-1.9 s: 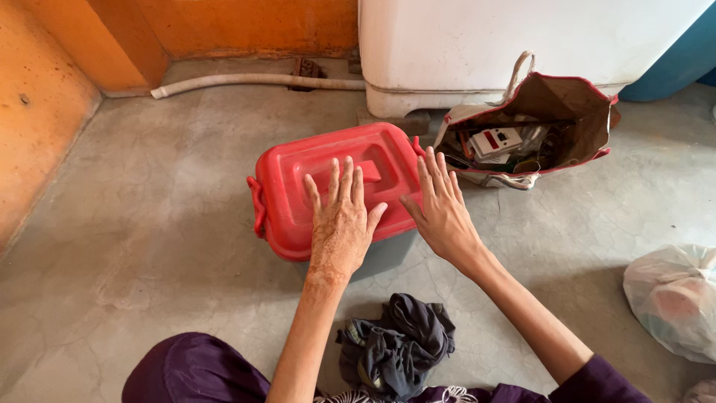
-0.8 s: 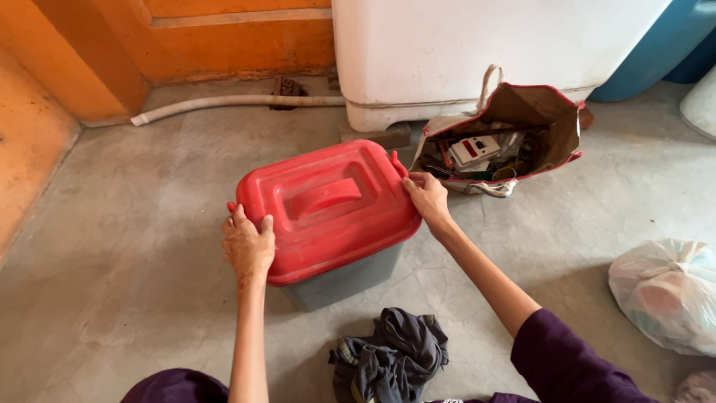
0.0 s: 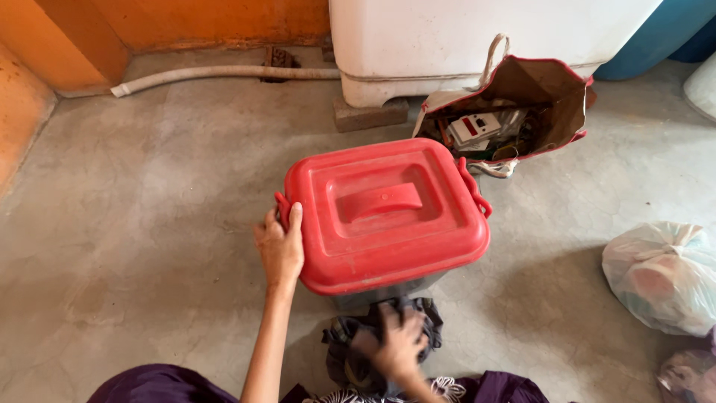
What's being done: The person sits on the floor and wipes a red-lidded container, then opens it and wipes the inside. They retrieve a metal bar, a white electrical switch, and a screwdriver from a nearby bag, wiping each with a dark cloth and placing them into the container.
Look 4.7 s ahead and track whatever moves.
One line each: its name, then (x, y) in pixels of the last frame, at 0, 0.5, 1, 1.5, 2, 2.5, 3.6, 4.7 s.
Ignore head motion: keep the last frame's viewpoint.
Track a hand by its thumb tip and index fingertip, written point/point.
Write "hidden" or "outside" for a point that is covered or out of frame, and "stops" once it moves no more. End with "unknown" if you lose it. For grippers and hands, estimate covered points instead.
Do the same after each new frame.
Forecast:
red plastic lid: (386, 212) (363, 212) (380, 214) (381, 216) (381, 200) (381, 202) (380, 207) (381, 212)
gray plastic container: (386, 291) (341, 302) (355, 296) (371, 289) (373, 287) (375, 284) (374, 290) (378, 297)
dark cloth: (380, 345) (372, 240) (425, 241) (383, 177) (336, 203) (348, 187) (458, 230) (438, 236)
left hand: (298, 207)/(276, 206) (285, 211)/(280, 213) (284, 209)/(281, 207) (286, 211)/(283, 207) (281, 202)/(285, 201) (286, 202)/(286, 202) (288, 203)/(283, 207) (324, 206)/(274, 205)
right hand: (388, 322)/(407, 302) (417, 214)/(391, 190) (447, 220)/(418, 206) (391, 136)/(382, 118) (361, 256)/(325, 242) (354, 234)/(328, 216) (462, 284)/(437, 272) (381, 238)/(353, 223)

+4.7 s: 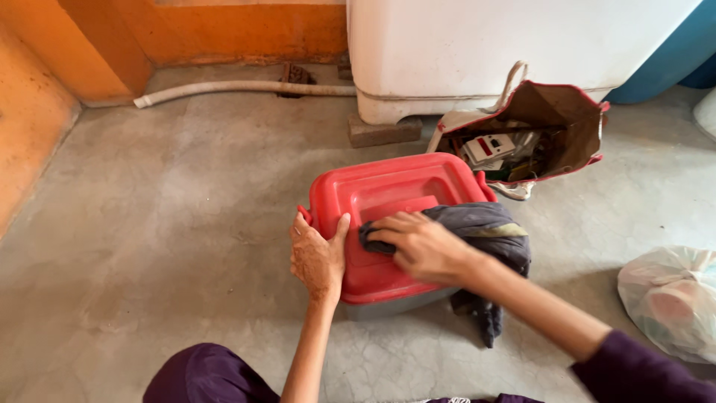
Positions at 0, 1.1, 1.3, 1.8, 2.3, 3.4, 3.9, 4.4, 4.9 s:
gray plastic container: (397, 306) (391, 292) (391, 294) (391, 297) (399, 304) (407, 304) (407, 310) (407, 306) (417, 312)
dark cloth: (475, 246) (454, 206) (453, 213) (441, 208) (494, 267) (506, 295) (520, 296) (507, 297) (515, 291)
left hand: (347, 214)/(298, 211) (289, 220)/(301, 219) (291, 220)/(305, 220) (288, 223)/(300, 228) (296, 220)/(306, 225) (350, 212)/(307, 218) (350, 217)/(330, 233) (345, 212)/(297, 225) (356, 217)/(302, 221)
right hand: (403, 248)/(376, 232) (331, 214)/(310, 212) (333, 237)/(313, 235) (415, 145)/(401, 143) (528, 219)/(521, 203) (516, 212)/(520, 214) (520, 222)/(508, 230) (512, 223)/(497, 223) (507, 215)/(507, 224)

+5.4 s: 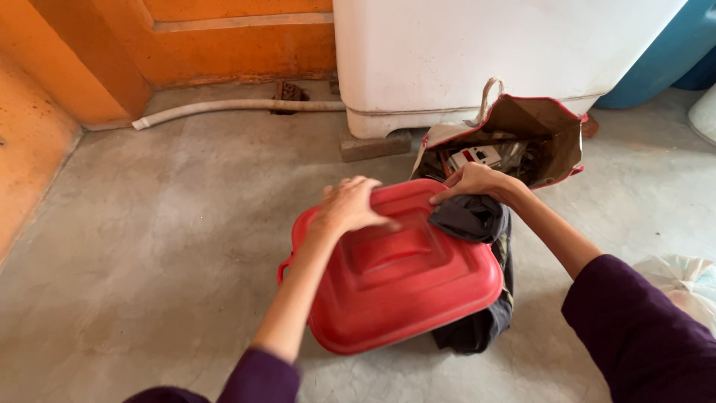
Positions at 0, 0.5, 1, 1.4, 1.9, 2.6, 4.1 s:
red plastic lid: (395, 263) (393, 264) (370, 224) (99, 158) (203, 295) (210, 340) (229, 324)
gray plastic container: (395, 313) (390, 289) (386, 267) (386, 267) (386, 267) (386, 267) (444, 316)
dark cloth: (479, 241) (471, 227) (525, 199) (508, 241) (458, 305) (451, 300) (441, 312)
left hand: (400, 234)/(375, 183) (407, 227)/(400, 182) (344, 184)/(327, 114) (24, 145)/outside (250, 279)/(250, 257) (259, 262)/(267, 258) (356, 288)/(347, 259)
right hand: (437, 201)/(446, 193) (434, 195)/(446, 197) (557, 128)/(548, 141) (560, 167)/(536, 168) (445, 319)/(435, 295) (468, 271)/(468, 254) (372, 315)/(356, 297)

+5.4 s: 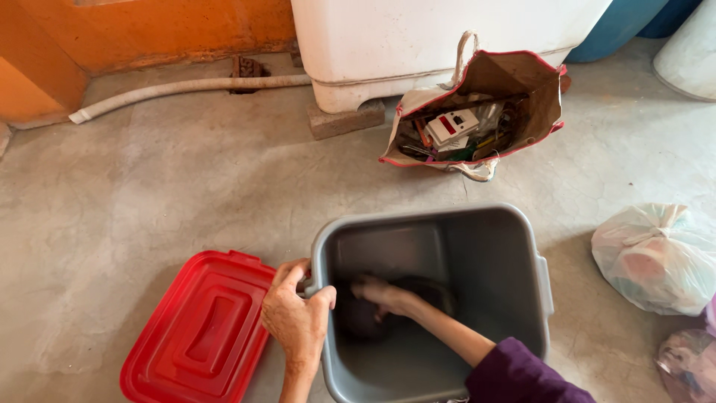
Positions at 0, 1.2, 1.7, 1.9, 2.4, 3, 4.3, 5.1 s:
gray plastic container: (431, 305) (399, 283) (407, 275) (407, 277) (413, 279) (410, 281) (452, 293) (368, 219)
dark cloth: (386, 305) (386, 261) (339, 250) (349, 309) (378, 235) (340, 265) (422, 275) (472, 308)
left hand: (325, 293)/(312, 265) (298, 261)/(287, 233) (319, 245)/(303, 225) (319, 245)/(301, 225) (330, 257)/(310, 238) (330, 267)/(314, 247) (401, 272)/(406, 242) (347, 316)/(353, 307)
right hand: (355, 291)/(355, 283) (390, 292)/(367, 261) (335, 243)/(338, 235) (354, 330)/(338, 281) (407, 268)/(371, 248) (330, 244)/(337, 240) (404, 286)/(400, 250) (466, 297)/(454, 284)

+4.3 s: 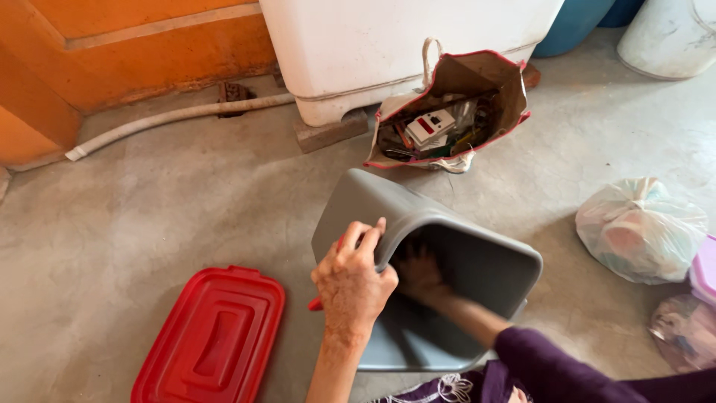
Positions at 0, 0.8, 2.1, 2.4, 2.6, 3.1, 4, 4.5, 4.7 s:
gray plastic container: (431, 274) (344, 208) (299, 198) (276, 208) (275, 199) (277, 196) (221, 257) (219, 255) (207, 258)
dark cloth: (412, 269) (453, 287) (419, 176) (458, 199) (450, 230) (401, 289) (403, 276) (431, 243) (463, 234)
left hand: (376, 254)/(377, 226) (324, 288)/(327, 277) (226, 212)/(200, 211) (209, 222)/(192, 225) (217, 211)/(200, 215) (221, 220)/(207, 226) (167, 313)/(154, 320) (177, 312)/(167, 330) (167, 316)/(159, 333)
right hand: (396, 281)/(389, 247) (446, 278)/(435, 268) (424, 146)/(418, 122) (465, 174)/(460, 156) (450, 207)/(447, 194) (389, 277)/(370, 242) (395, 253)/(394, 239) (433, 223)/(435, 211) (473, 207)/(472, 201)

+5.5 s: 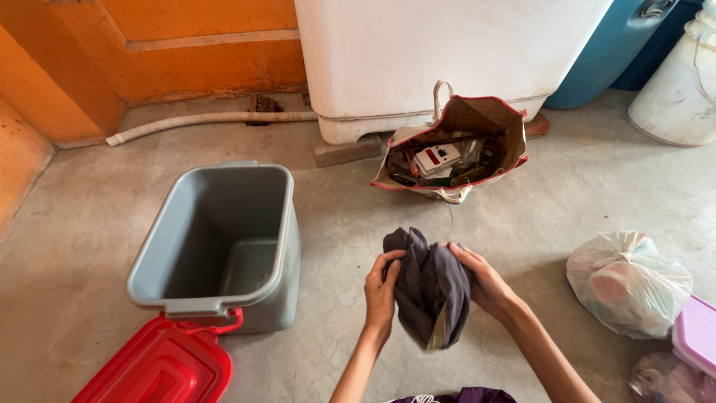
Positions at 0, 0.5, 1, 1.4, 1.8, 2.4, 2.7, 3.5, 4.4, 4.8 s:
dark cloth: (427, 287) (396, 293) (445, 285) (434, 295) (434, 290) (434, 290) (434, 290) (430, 304) (410, 261) (402, 271)
flat metal bar: hidden hidden hidden hidden hidden (482, 121) (450, 144) (357, 286) (373, 293) (359, 285)
left hand: (397, 260)/(401, 251) (373, 266)/(390, 260) (417, 293)/(403, 292) (443, 312)/(424, 289) (420, 305)/(421, 300) (395, 286)/(394, 278) (402, 237)/(376, 203) (359, 295)/(371, 276) (364, 306)/(374, 287) (354, 302)/(366, 284)
right hand: (456, 247)/(438, 252) (428, 285)/(423, 267) (482, 263)/(482, 244) (493, 190)/(484, 183) (448, 187)/(446, 179) (501, 77)/(492, 80) (513, 76)/(508, 87) (438, 284)/(453, 275) (415, 229)/(406, 203) (414, 247)/(401, 231)

